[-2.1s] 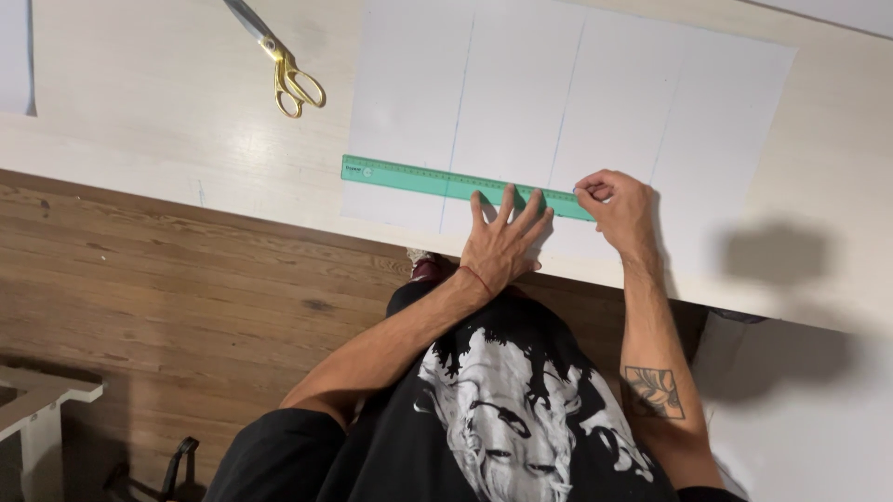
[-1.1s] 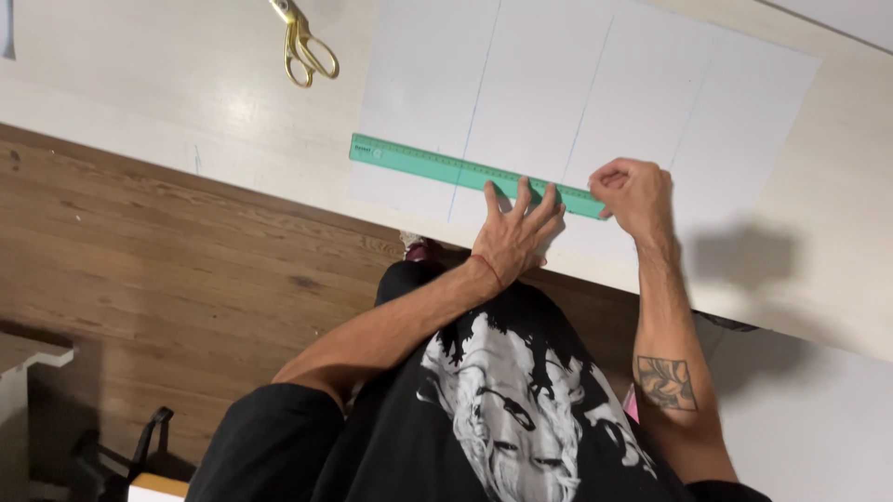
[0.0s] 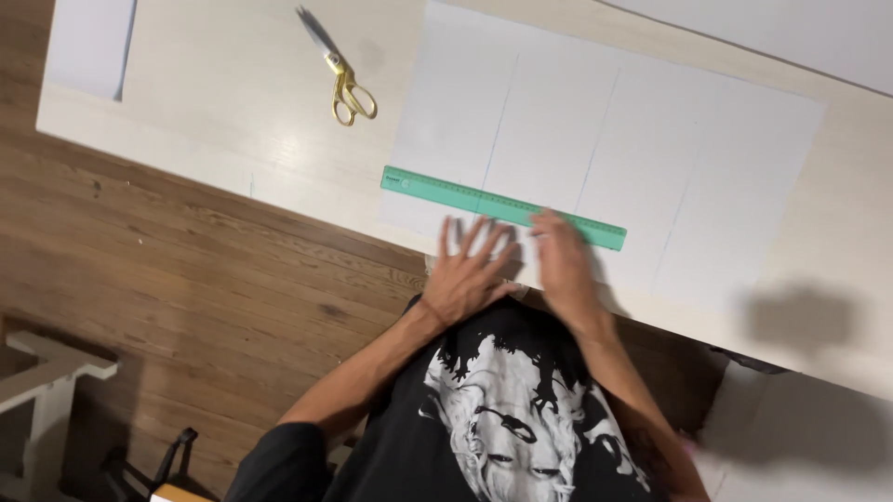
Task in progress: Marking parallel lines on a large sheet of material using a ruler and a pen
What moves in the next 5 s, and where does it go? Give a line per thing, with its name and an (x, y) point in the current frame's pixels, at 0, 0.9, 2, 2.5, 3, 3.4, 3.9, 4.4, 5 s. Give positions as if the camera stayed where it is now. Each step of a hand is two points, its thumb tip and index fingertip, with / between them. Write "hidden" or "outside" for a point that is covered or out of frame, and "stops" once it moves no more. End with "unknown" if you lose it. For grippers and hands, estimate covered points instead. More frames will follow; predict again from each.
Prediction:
green plastic ruler: (502, 208) (675, 275) (692, 254) stops
left hand: (519, 286)/(521, 239) (498, 258)/(497, 214) (605, 270)/(624, 238) stops
right hand: (540, 235)/(532, 232) (670, 300)/(667, 296) (691, 303)/(681, 302) (691, 302)/(682, 300) (693, 302)/(684, 300) (692, 302)/(682, 300) (694, 302)/(685, 301) (697, 304)/(687, 300) (725, 293)/(721, 288)

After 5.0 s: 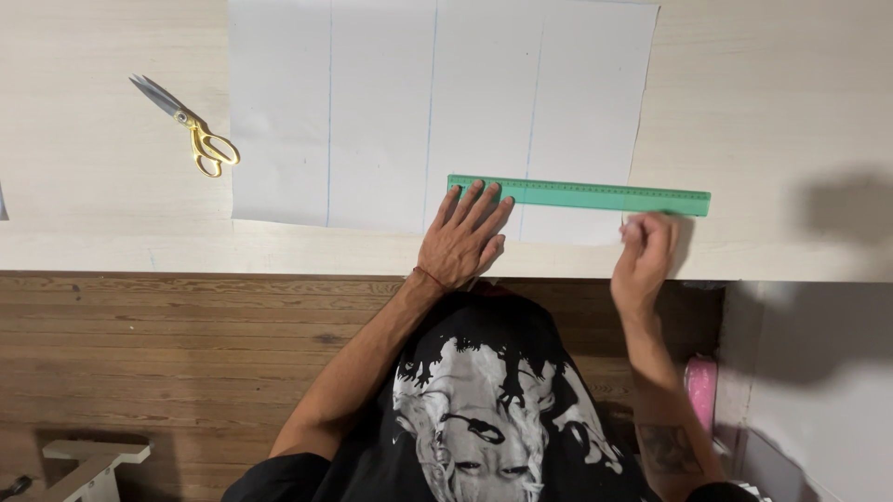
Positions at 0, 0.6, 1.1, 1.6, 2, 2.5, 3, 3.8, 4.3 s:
green plastic ruler: (578, 195) (576, 196) (573, 196) (573, 195) (570, 189) (576, 194) (579, 197) (562, 179) (579, 177)
small blue marking chalk: (624, 223) (604, 178) (606, 181) (607, 176) (605, 170) (621, 167) hidden hidden hidden
left hand: (506, 237)/(514, 200) (512, 235)/(518, 200) (511, 235)/(518, 200) (511, 234)/(519, 199) (509, 232)/(519, 197) (512, 234)/(520, 199) (513, 238)/(524, 212) (519, 232)/(522, 217) (582, 205)/(581, 136)
right hand: (631, 224)/(629, 219) (606, 182)/(604, 172) (613, 187)/(607, 179) (613, 180)/(608, 174) (601, 180)/(607, 173) (623, 168)/(623, 160) (656, 221)/(652, 218) (615, 289)/(611, 284) (595, 272)/(594, 269)

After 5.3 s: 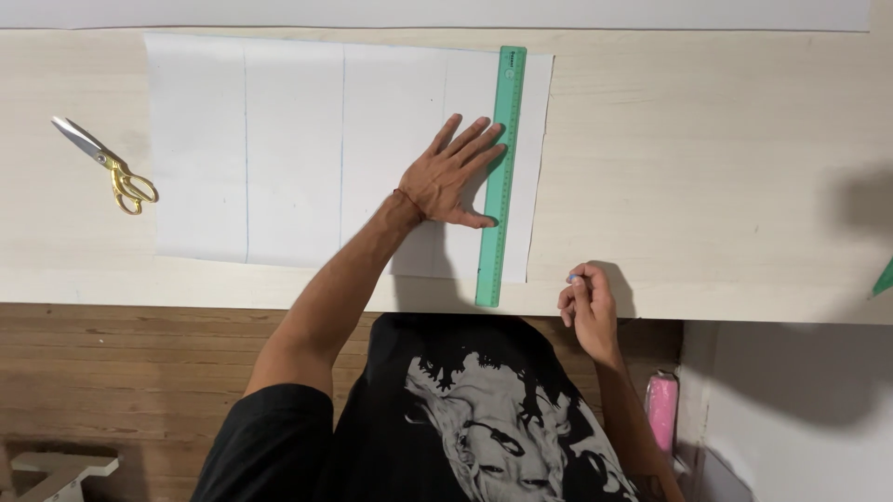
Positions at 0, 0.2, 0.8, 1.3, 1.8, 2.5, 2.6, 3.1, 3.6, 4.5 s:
green plastic ruler: (500, 176) (501, 177) (500, 176) (500, 182) (499, 178) (497, 172) (498, 173) (498, 173) (500, 169) (454, 176)
small blue marking chalk: (575, 280) (573, 279) (572, 274) (570, 248) (529, 131) (529, 61) (528, 52) (523, 81) (506, 260) (523, 271)
left hand: (498, 229)/(507, 144) (499, 228)/(509, 144) (497, 228)/(508, 144) (497, 229)/(508, 144) (499, 226)/(509, 140) (497, 223)/(508, 140) (497, 222)/(509, 139) (498, 223)/(508, 140) (499, 222)/(509, 140) (459, 246)/(470, 185)
right hand: (579, 279)/(573, 276) (578, 278)/(572, 274) (578, 276)/(574, 272) (573, 246)/(574, 240) (527, 130)/(530, 124) (523, 66)/(530, 67) (525, 49)/(528, 47) (523, 72)/(527, 68) (502, 251)/(511, 252) (524, 273)/(523, 245)

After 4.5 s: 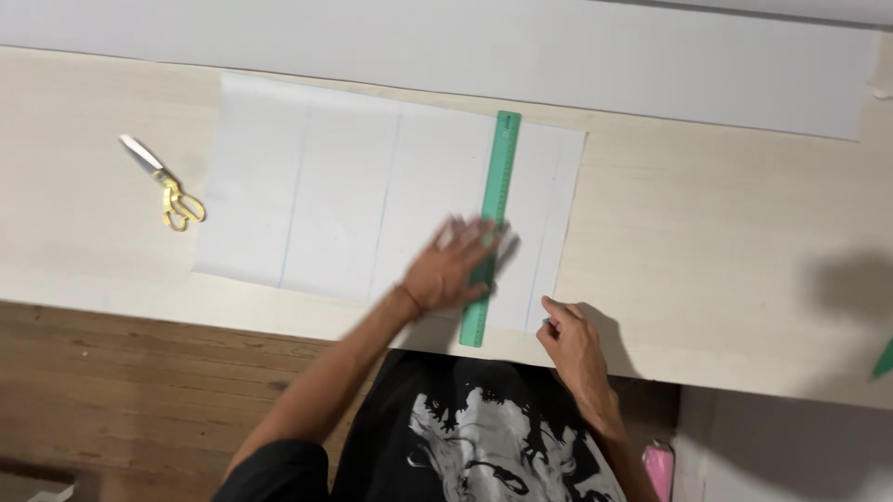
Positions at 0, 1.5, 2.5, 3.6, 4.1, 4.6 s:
green plastic ruler: (491, 227) (367, 198) (419, 224) stops
small blue marking chalk: (546, 322) hidden hidden hidden (485, 253) (444, 168)
left hand: (488, 292)/(505, 237) (339, 312)/(349, 299) (422, 278)/(424, 200) stops
right hand: (547, 324)/(547, 297) (469, 291)/(468, 286) (505, 292)/(502, 291) (501, 291)/(500, 292) (487, 256)/(490, 245) (439, 173)/(442, 170)

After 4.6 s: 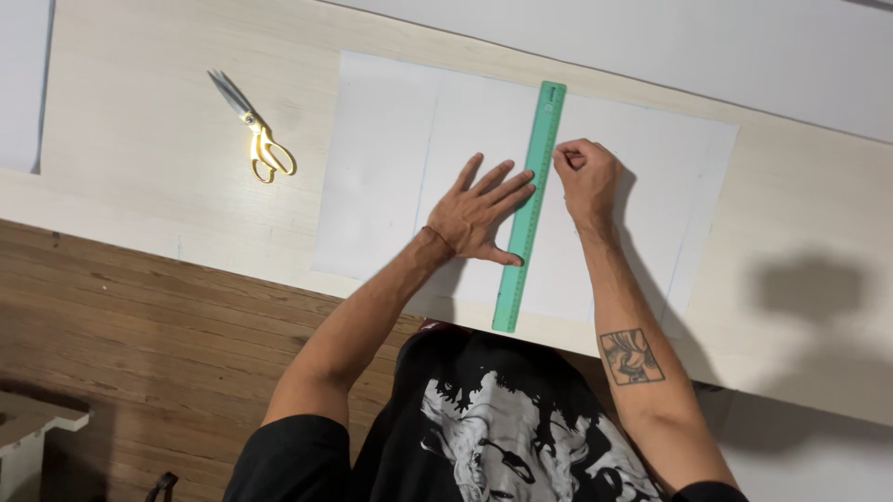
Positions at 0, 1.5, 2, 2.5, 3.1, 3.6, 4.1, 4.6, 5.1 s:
green plastic ruler: (529, 206) (530, 204) (532, 204) (463, 202) (454, 206) (455, 200) stops
small blue marking chalk: (555, 151) (554, 155) (521, 327) (565, 290) (582, 287) (573, 282) (516, 234) (489, 134) (483, 132)
left hand: (524, 269)/(536, 185) (524, 269)/(536, 184) (524, 269)/(535, 186) (463, 263)/(468, 180) (450, 264)/(463, 179) (451, 263)/(463, 177) stops
right hand: (548, 156)/(553, 152) (551, 152)/(556, 151) (521, 322)/(524, 320) (565, 292)/(570, 281) (586, 287)/(586, 282) (578, 286)/(585, 279) (515, 235)/(524, 228) (488, 138)/(489, 132) (484, 130)/(484, 126)

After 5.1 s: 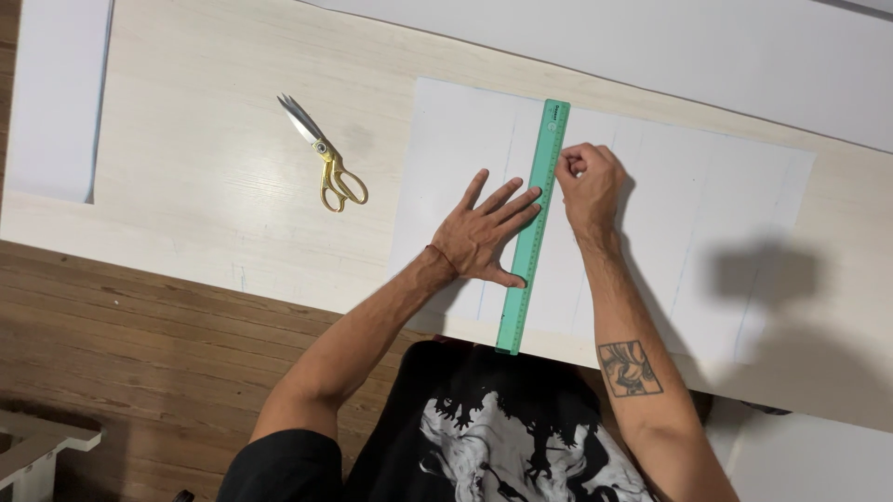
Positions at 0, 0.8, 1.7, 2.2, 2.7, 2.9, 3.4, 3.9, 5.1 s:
green plastic ruler: (533, 226) (533, 224) (532, 229) (453, 213) (464, 222) stops
small blue marking chalk: (560, 160) (564, 146) (547, 307) (562, 308) (561, 305) (563, 305) (563, 303) (494, 181) (486, 127)
left hand: (530, 289)/(541, 203) (529, 291)/(541, 204) (528, 294)/(538, 207) (457, 277)/(456, 190) (465, 290)/(470, 198) stops
right hand: (561, 158)/(562, 155) (563, 149)/(567, 145) (544, 315)/(549, 308) (562, 310)/(565, 303) (563, 307)/(566, 300) (563, 306)/(566, 299) (562, 305)/(566, 297) (494, 187)/(495, 182) (489, 130)/(489, 127)

